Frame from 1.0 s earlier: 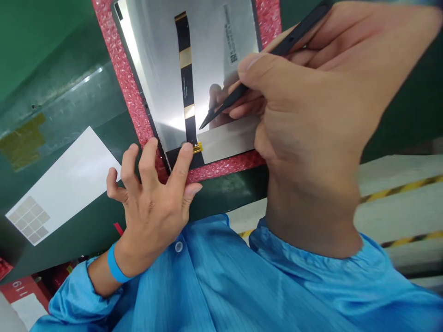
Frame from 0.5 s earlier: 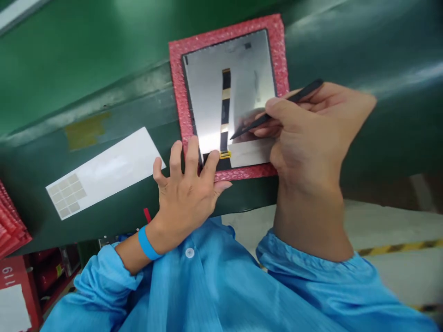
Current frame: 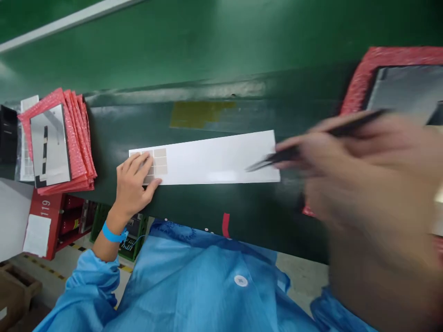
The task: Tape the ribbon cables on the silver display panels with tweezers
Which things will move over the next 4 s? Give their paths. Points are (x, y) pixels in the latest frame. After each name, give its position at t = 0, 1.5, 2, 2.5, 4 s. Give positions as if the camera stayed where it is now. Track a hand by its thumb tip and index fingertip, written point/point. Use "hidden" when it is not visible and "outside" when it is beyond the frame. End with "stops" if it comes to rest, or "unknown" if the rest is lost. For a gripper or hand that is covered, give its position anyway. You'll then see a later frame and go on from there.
black tweezers: (315, 140) (180, 147) (206, 117) outside outside
gray tape piece: (161, 170) (163, 174) (177, 150) (430, 141) (376, 200)
left hand: (157, 179)/(152, 159) (166, 183)/(159, 161) unknown
right hand: (246, 143)/(264, 141) (167, 146)/(180, 147) (184, 115)/(196, 112) unknown

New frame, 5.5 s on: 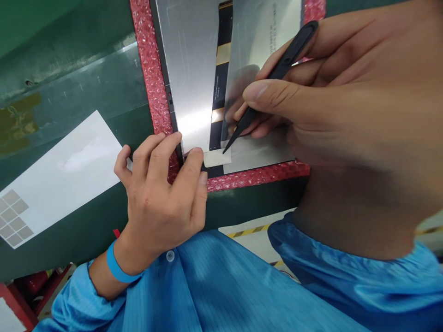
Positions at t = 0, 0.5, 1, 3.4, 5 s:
black tweezers: (271, 85) (281, 78) (305, 65) outside outside
left hand: (197, 174)/(202, 156) (201, 174)/(207, 154) (224, 190)/(225, 147) unknown
right hand: (228, 91)/(246, 97) (245, 89)/(265, 89) (262, 68)/(288, 67) outside unknown

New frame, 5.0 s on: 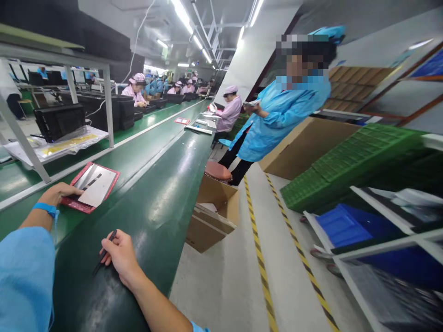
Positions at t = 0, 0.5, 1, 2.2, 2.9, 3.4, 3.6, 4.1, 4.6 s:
black tweezers: (105, 251) (129, 237) hidden outside outside outside outside outside outside
silver display panel on red bubble wrap: hidden (67, 193) outside outside stops
right hand: (100, 240)/(106, 241) (129, 223)/(125, 229) unknown

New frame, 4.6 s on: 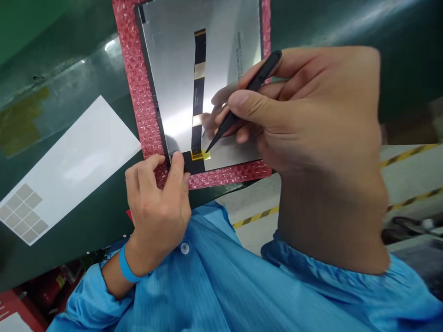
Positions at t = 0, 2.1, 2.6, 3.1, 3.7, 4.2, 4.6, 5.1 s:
black tweezers: (244, 101) (246, 100) (248, 97) (291, 92) (289, 99) (136, 173) (51, 214) (52, 213)
left hand: (179, 174)/(180, 154) (193, 175)/(199, 152) (197, 176)/(197, 151) (211, 181)/(206, 148) (210, 185)/(193, 157) (62, 234)/(42, 210) (76, 233)/(57, 208) (76, 234)/(58, 207)
right hand: (208, 95)/(236, 96) (226, 96)/(250, 104) (226, 96)/(251, 98) (281, 80)/(300, 86) (280, 89)/(302, 87) unknown

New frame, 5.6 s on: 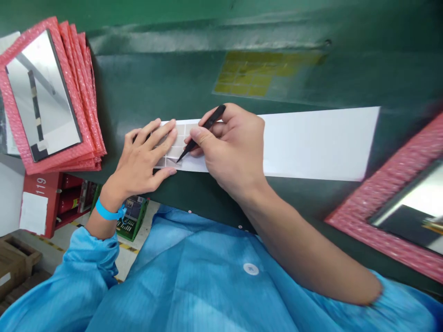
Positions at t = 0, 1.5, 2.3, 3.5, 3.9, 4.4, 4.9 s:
black tweezers: (201, 133) outside outside hidden hidden hidden hidden
gray tape piece: (172, 161) outside outside outside outside stops
left hand: (177, 171)/(180, 133) outside outside outside (442, 200)/outside outside outside
right hand: (187, 127)/(200, 128) outside outside outside unknown

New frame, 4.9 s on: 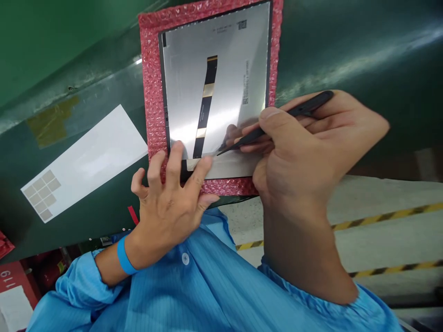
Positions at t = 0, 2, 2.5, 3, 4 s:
black tweezers: (275, 122) hidden hidden (203, 78) (89, 84)
silver display panel on red bubble wrap: (213, 94) (57, 182) outside outside outside
left hand: (216, 193)/(206, 160) (6, 217)/(27, 204) outside outside (92, 136)/(88, 120)

